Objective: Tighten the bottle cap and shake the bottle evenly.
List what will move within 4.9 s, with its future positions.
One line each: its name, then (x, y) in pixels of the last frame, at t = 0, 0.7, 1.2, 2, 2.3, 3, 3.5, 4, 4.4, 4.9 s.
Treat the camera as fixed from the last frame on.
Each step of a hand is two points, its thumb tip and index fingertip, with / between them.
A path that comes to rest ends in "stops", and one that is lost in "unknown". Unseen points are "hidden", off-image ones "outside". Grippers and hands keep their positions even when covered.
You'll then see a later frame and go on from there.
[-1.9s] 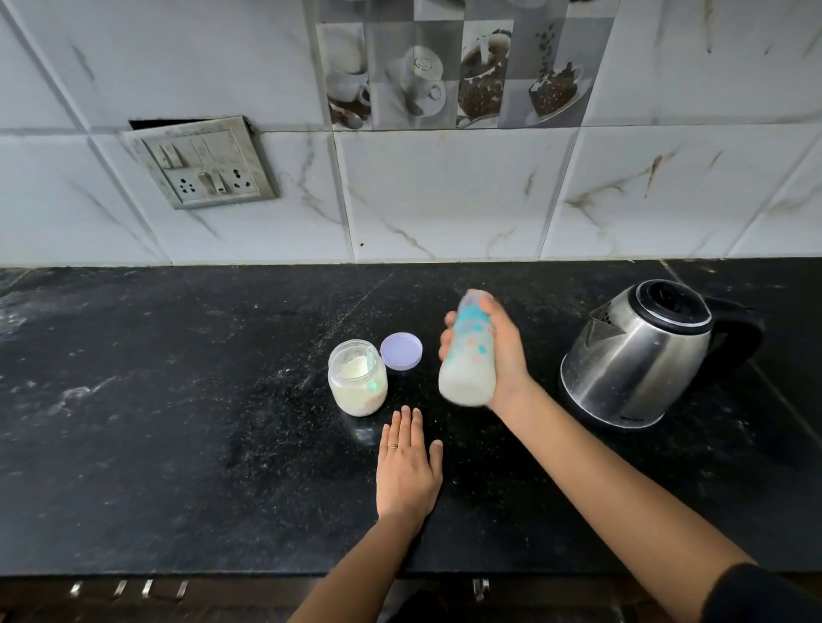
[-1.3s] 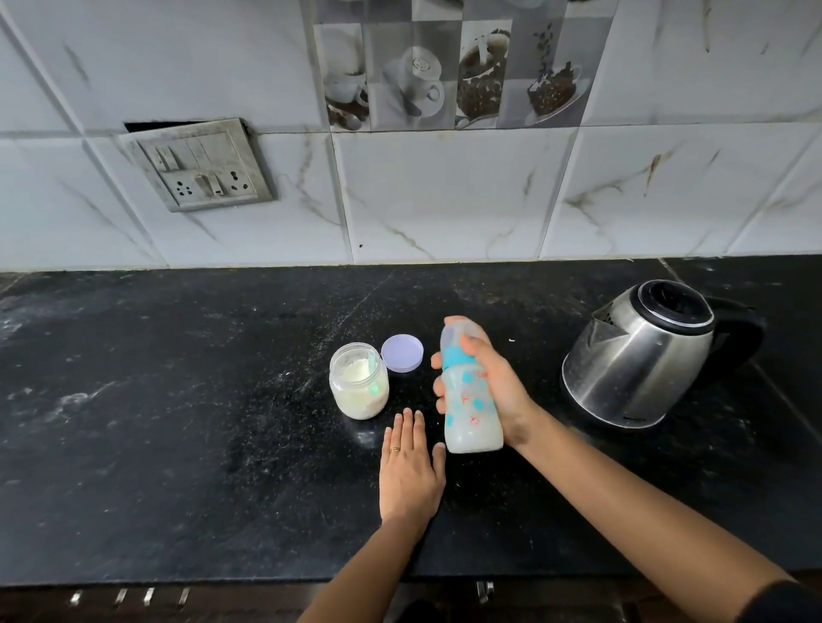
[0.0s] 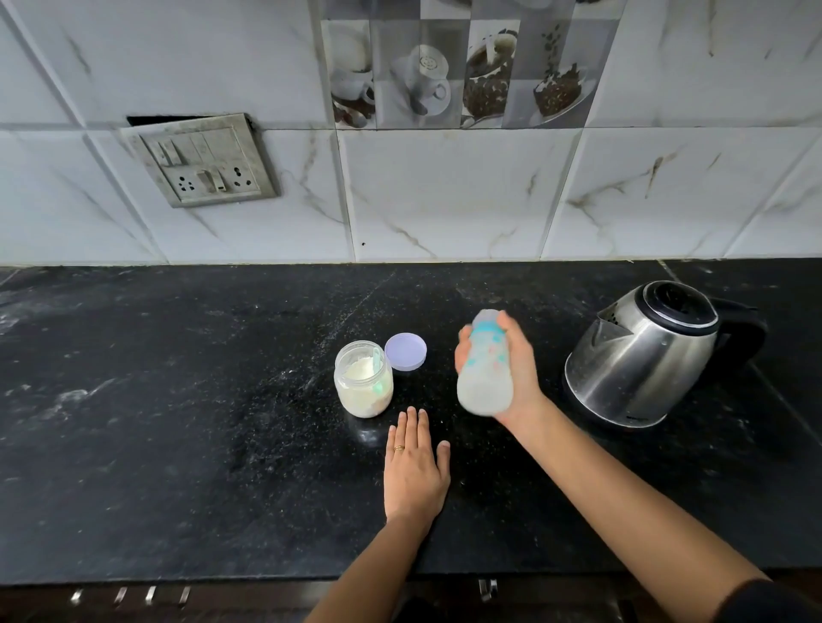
baby bottle with blue collar: (485, 366) (481, 363) (475, 392) (478, 378) (477, 395) (479, 380) (472, 364) (461, 355) (475, 334) (484, 356)
right hand: (492, 315)/(468, 326) (489, 313)/(467, 327) (466, 339)/(447, 340) (473, 325)/(460, 327) (466, 340)/(448, 335) (476, 325)/(454, 328) (482, 308)/(451, 324) (467, 312)/(456, 328) (474, 293)/(480, 266) (481, 300)/(464, 298)

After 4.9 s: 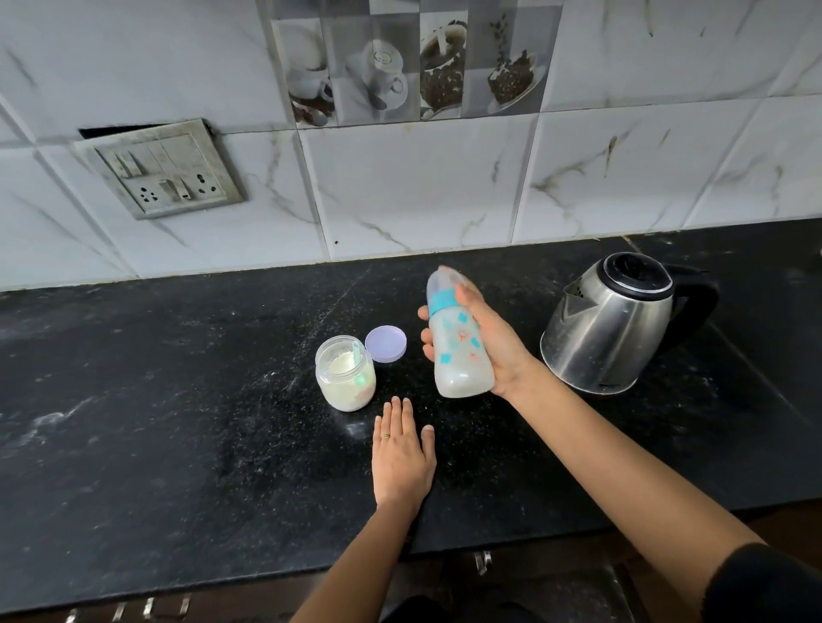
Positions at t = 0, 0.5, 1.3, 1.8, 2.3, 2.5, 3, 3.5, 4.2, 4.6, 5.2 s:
baby bottle with blue collar: (457, 337) (476, 315) (490, 312) (477, 320) (471, 311) (477, 315) (486, 315) (493, 309) (496, 311) (479, 315) (485, 303)
right hand: (449, 283)/(434, 283) (485, 273)/(468, 290) (501, 268)/(472, 283) (476, 274)/(461, 267) (481, 274)/(451, 278) (473, 282)/(446, 268) (482, 265)/(459, 275) (494, 259)/(473, 264) (502, 265)/(484, 270) (476, 270)/(465, 269) (490, 256)/(474, 260)

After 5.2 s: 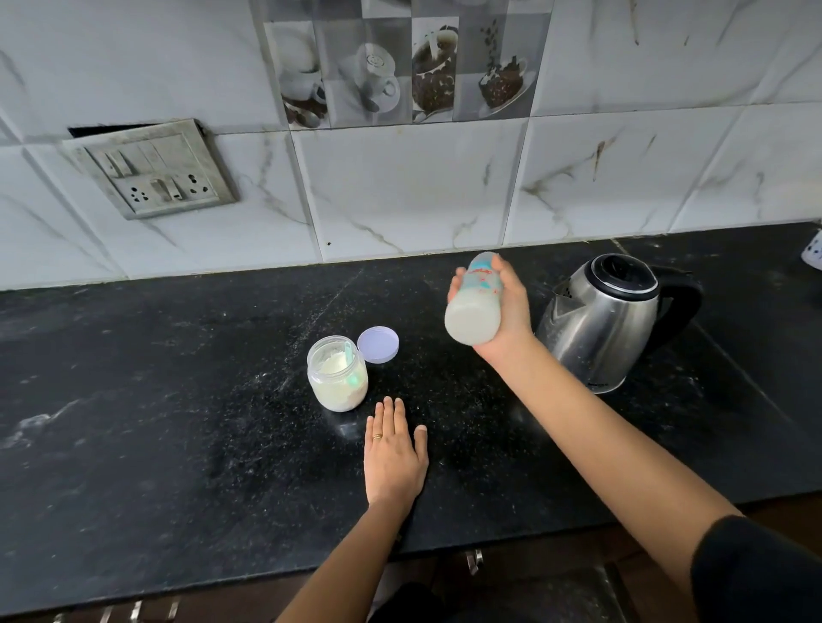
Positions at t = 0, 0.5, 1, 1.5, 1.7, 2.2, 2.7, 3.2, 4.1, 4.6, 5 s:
baby bottle with blue collar: (475, 303) (460, 346) (484, 327) (468, 355) (482, 323) (467, 348) (483, 320) (491, 321) (481, 333) (478, 319) (472, 324)
right hand: (480, 256)/(465, 261) (454, 300)/(446, 296) (495, 285)/(486, 298) (462, 307)/(453, 304) (489, 278)/(472, 286) (463, 305)/(448, 296) (488, 276)/(456, 278) (491, 284)/(464, 262) (472, 294)/(450, 277) (481, 269)/(458, 274) (469, 281)/(439, 276)

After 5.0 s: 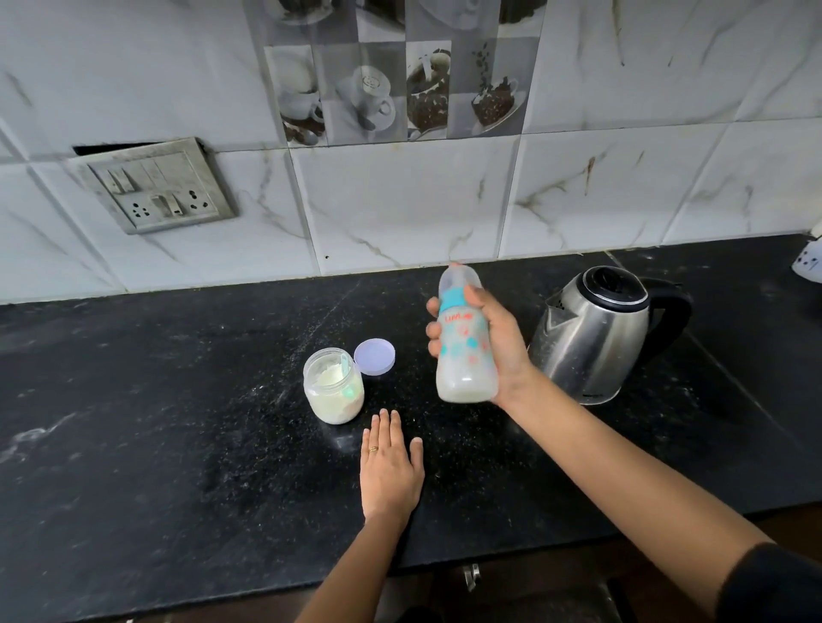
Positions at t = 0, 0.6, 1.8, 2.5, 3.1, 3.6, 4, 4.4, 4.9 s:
baby bottle with blue collar: (464, 337) (478, 330) (461, 346) (454, 363) (465, 354) (465, 327) (465, 330) (458, 336) (460, 328)
right hand: (460, 294)/(432, 290) (477, 285)/(464, 288) (451, 303)/(445, 293) (437, 319)/(425, 307) (456, 307)/(440, 308) (469, 276)/(452, 287) (470, 283)/(452, 295) (450, 287)/(434, 294) (455, 280)/(434, 281)

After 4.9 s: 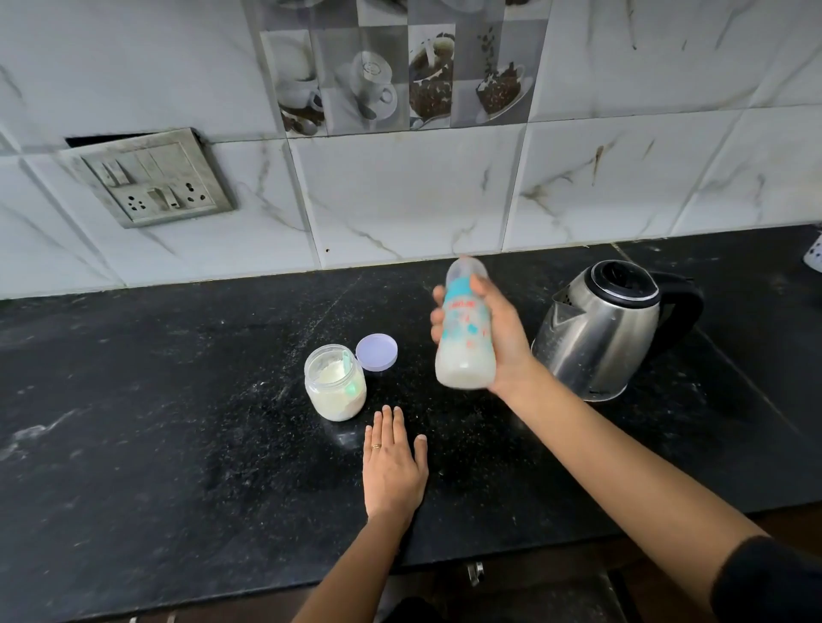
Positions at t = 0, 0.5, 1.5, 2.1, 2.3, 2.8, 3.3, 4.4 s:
baby bottle with blue collar: (465, 326) (477, 316) (478, 323) (458, 337) (450, 346) (464, 333) (466, 316) (465, 307)
right hand: (460, 277)/(438, 276) (484, 267)/(470, 284) (488, 273)/(469, 288) (450, 286)/(435, 296) (441, 295)/(427, 301) (454, 290)/(423, 297) (475, 286)/(455, 301) (463, 261)/(442, 279)

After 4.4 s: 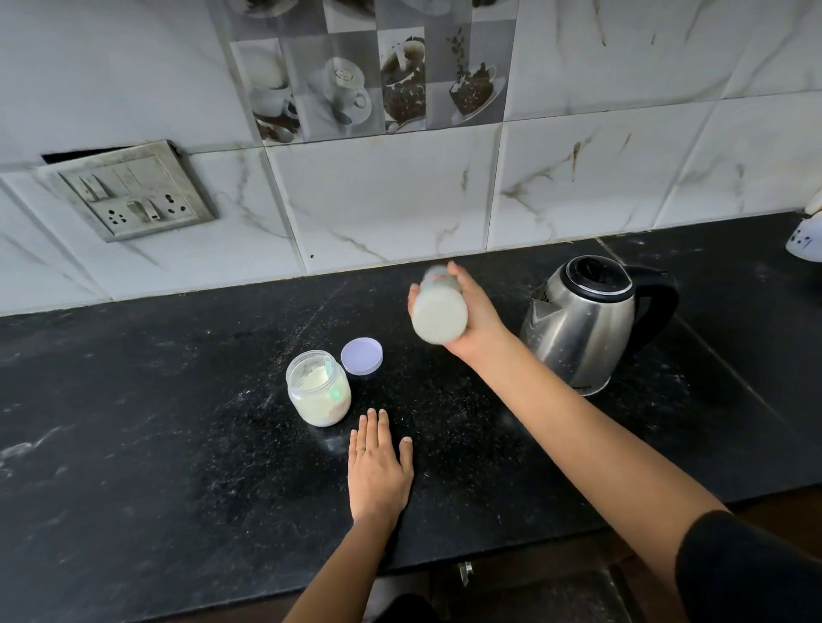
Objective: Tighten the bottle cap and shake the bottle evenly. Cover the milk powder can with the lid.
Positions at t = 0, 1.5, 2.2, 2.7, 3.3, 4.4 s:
baby bottle with blue collar: (439, 308) (438, 332) (449, 381) (446, 370) stops
round lavender lid: (361, 356) (361, 356) (361, 356) (361, 356) (359, 353) (311, 371)
left hand: (405, 434)/(378, 407) (398, 436)/(377, 409) (399, 435)/(377, 409) (384, 435)/(351, 409) (346, 393)/(294, 360) (347, 391)/(302, 364)
right hand: (435, 262)/(416, 281) (439, 304)/(438, 272) (452, 381)/(439, 342) (434, 347)/(415, 307) (351, 373)/(375, 321) (330, 391)/(292, 363)

